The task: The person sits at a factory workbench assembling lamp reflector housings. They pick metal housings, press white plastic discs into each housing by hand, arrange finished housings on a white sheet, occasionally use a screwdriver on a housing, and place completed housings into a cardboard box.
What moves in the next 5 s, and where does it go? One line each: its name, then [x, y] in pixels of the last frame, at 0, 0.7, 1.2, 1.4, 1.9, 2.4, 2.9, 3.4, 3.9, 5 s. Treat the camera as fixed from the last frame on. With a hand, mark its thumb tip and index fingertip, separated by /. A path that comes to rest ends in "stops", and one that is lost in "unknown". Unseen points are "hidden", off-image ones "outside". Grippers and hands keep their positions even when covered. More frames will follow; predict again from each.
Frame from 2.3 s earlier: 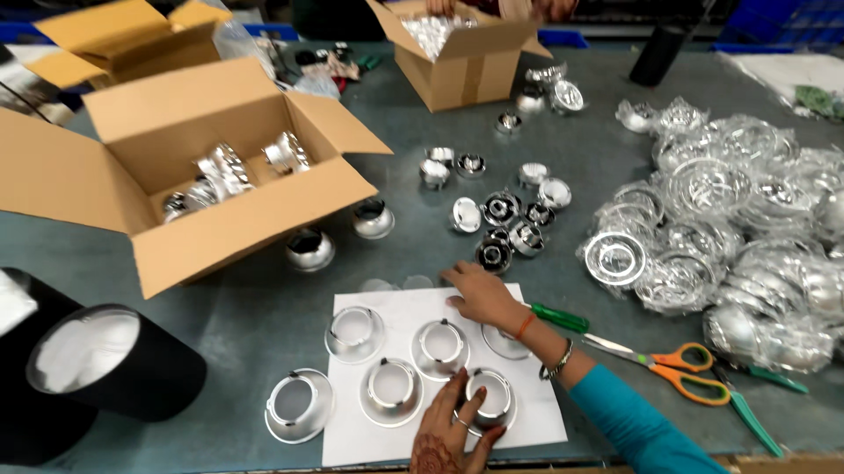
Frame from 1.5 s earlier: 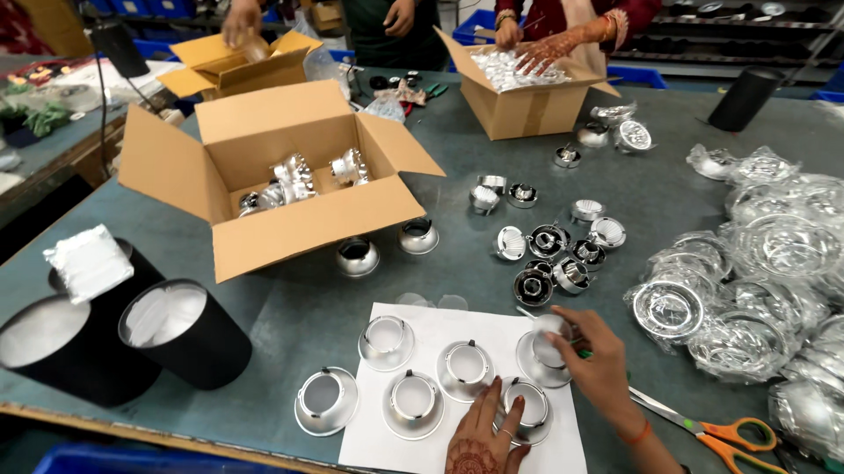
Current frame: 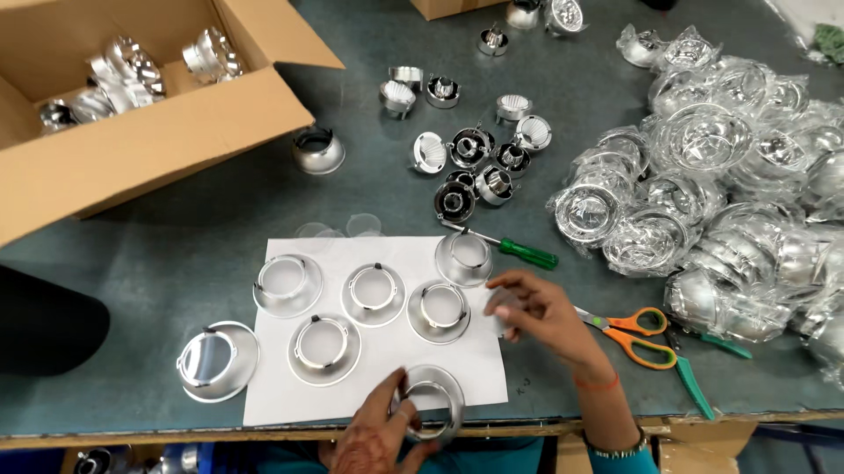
silver reflector housing: [430, 402] [425, 383] [421, 383] [421, 383] [422, 383] [424, 382] [428, 380] [425, 381] [406, 383] [394, 346]
silver reflector housing: [318, 149] [318, 149] [318, 149] [318, 149] [318, 149] [318, 149] [318, 149] [318, 149] [318, 149] [340, 160]
silver reflector housing: [439, 311] [439, 311] [439, 311] [439, 311] [439, 311] [439, 311] [439, 311] [439, 311] [444, 313] [467, 327]
silver reflector housing: [323, 348] [323, 348] [323, 348] [323, 348] [323, 348] [323, 348] [323, 348] [323, 348] [323, 348] [308, 338]
translucent white plastic disc: [502, 305] [468, 361] [435, 380] [436, 379] [438, 380] [435, 381] [433, 382] [432, 381] [414, 380] [406, 335]
left hand: [434, 448]/[416, 415] [448, 420]/[399, 339] [443, 418]/[397, 337] [442, 417]/[399, 341] [443, 417]/[401, 344] [440, 419]/[416, 358] [438, 420]/[429, 376] [446, 425]/[429, 377] [430, 421]/[407, 377] [420, 373]/[396, 328]
right hand: [495, 314]/[485, 290] [460, 369]/[458, 345] [448, 382]/[451, 364] [448, 380]/[451, 361] [451, 381]/[452, 363] [442, 382]/[444, 361] [451, 404]/[448, 371] [445, 386]/[448, 372] [459, 335]/[458, 311] [347, 180]/[356, 159]

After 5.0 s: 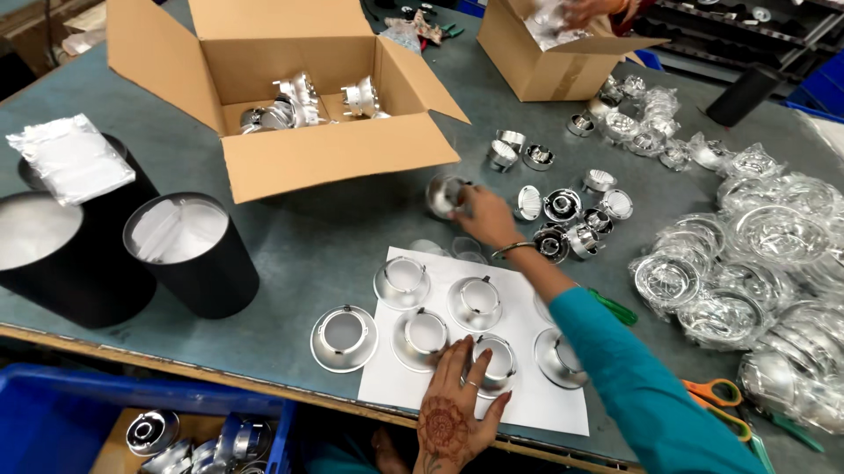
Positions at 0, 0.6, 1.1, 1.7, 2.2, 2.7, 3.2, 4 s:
silver reflector housing: [489, 365] [443, 345] [428, 340] [424, 338] [424, 341] [402, 346] [375, 333] [367, 330]
silver reflector housing: [448, 198] [530, 391] [509, 374] stops
silver reflector housing: [476, 302] [476, 302] [476, 302] [474, 273] [460, 298] [454, 307] [445, 325] [445, 325]
silver reflector housing: [402, 280] [402, 280] [402, 280] [402, 280] [402, 280] [402, 280] [392, 261] [363, 241]
silver reflector housing: [422, 338] [372, 320] [329, 277] stops
translucent white plastic disc: [493, 359] [449, 338] [434, 334] [429, 332] [429, 335] [406, 341] [376, 328] [366, 323]
left hand: [502, 398]/[486, 351] [450, 376]/[440, 331] [438, 367]/[430, 329] [435, 359]/[430, 332] [443, 362]/[422, 330] [417, 370]/[393, 328] [391, 350]/[366, 316] [386, 345]/[350, 314]
right hand: [449, 215]/[459, 199] [538, 426]/[551, 393] [526, 341]/[527, 315] [467, 259]/[464, 249] [485, 289]/[476, 262] [462, 336]/[444, 282] [394, 293]/[379, 237] [398, 290]/[385, 262]

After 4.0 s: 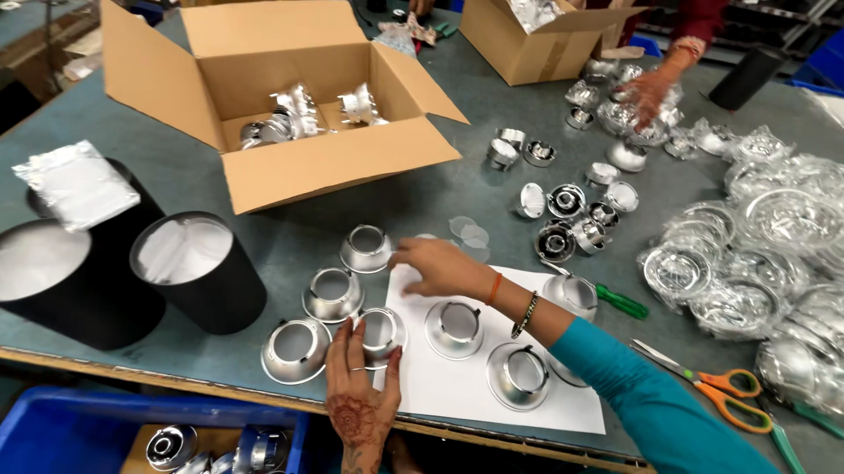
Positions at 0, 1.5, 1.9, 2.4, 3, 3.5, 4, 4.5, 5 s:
silver reflector housing: [377, 337] [359, 331] stops
silver reflector housing: [520, 374] [520, 374] [528, 374] [507, 381] stops
silver reflector housing: [455, 328] [409, 286] stops
translucent white plastic disc: hidden hidden [602, 346] [546, 370] [507, 383] stops
left hand: [397, 351]/[359, 322] [433, 306]/[409, 263] [545, 407]/[518, 335] [532, 417]/[484, 339] [525, 415]/[481, 338] [529, 416]/[485, 343] [521, 417]/[497, 375] [509, 424]/[498, 380] [519, 418]/[496, 378]
right hand: [406, 295]/[391, 268] [578, 341]/[611, 307] [587, 367]/[604, 322] [545, 400]/[536, 348] [527, 381]/[518, 352] [515, 385]/[508, 362] [518, 389]/[519, 363] [512, 419]/[523, 391] [547, 381]/[554, 357]

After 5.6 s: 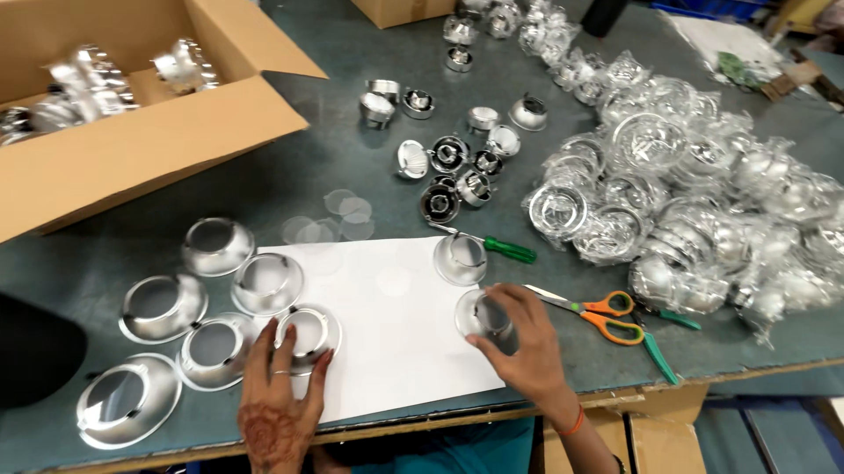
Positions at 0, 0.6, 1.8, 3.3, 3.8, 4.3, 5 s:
silver reflector housing: [485, 317] [430, 340] [409, 335] stops
silver reflector housing: [460, 258] [460, 258] [459, 265] hidden [516, 122] [508, 118] [536, 86]
silver reflector housing: [529, 113] [529, 113] [529, 113] [529, 113] [529, 113] [491, 84] [508, 52]
right hand: [472, 338]/[491, 290] [424, 378]/[430, 313] [453, 293]/[463, 239] [490, 97]/[491, 75] [504, 108]/[517, 78] [477, 107]/[494, 65] [509, 83]/[515, 67]

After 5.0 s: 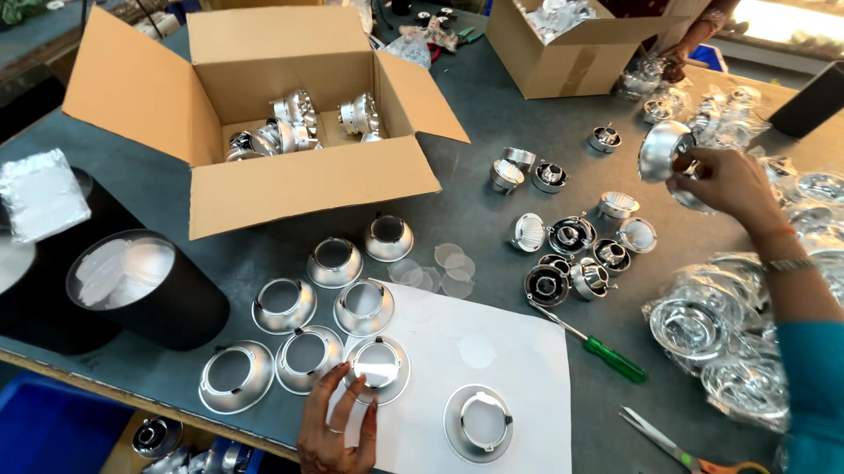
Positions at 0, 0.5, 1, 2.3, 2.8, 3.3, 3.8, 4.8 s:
silver reflector housing: [477, 421] [496, 423] [568, 410] stops
silver reflector housing: [691, 191] hidden hidden [508, 435] [510, 435] [499, 420] [511, 461] [514, 470]
silver reflector housing: [665, 150] [672, 391] outside [425, 434] stops
translucent white plastic disc: [476, 350] [476, 350] [476, 350] [490, 354] [569, 409] [566, 424] [547, 433] [518, 470]
left hand: [367, 406]/[359, 384] [519, 466]/[506, 384] [542, 414]/[543, 359] outside/[474, 422] outside/[527, 396] [503, 468]/[531, 437] outside/[505, 399] outside/[518, 431]
right hand: [658, 181]/[669, 165] [703, 413]/[697, 371] outside [480, 358]/[487, 338] [584, 415]/[583, 382] [593, 444]/[578, 414] [558, 443]/[554, 416] outside/[520, 444]

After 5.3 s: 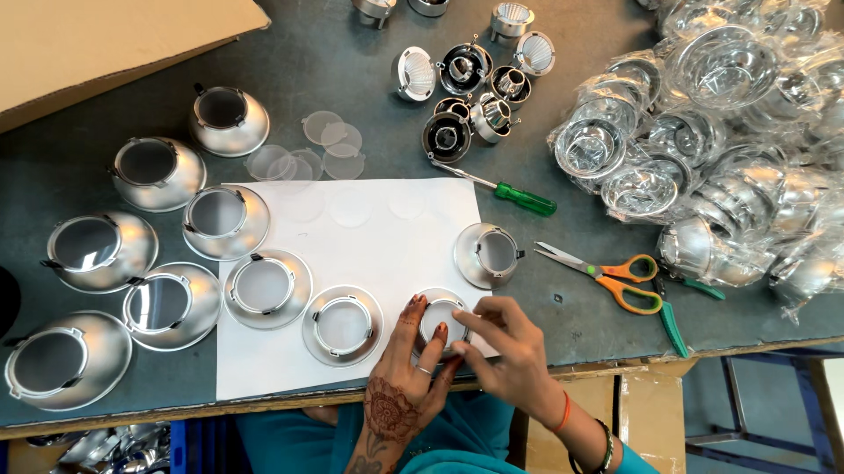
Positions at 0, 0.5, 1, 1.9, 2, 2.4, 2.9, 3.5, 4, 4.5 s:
silver reflector housing: [343, 325] [343, 325] [341, 324] [359, 320] [360, 321] [362, 321] [362, 322] [360, 323] [360, 320] [362, 313]
left hand: [456, 361]/[442, 325] [457, 362]/[443, 321] [358, 347]/[304, 317] [395, 335]/[334, 286] [396, 335]/[333, 286] [397, 338]/[335, 288] [397, 339]/[336, 289] [393, 341]/[364, 308] [391, 341]/[366, 311] [386, 335]/[356, 301]
right hand: [455, 343]/[457, 313] [451, 318]/[460, 312] [407, 214]/[402, 168] [378, 298]/[361, 286] [377, 298]/[363, 292] [389, 307]/[376, 295] [373, 308]/[361, 293] [378, 307]/[364, 288] [377, 331]/[376, 309] [428, 364]/[403, 297]

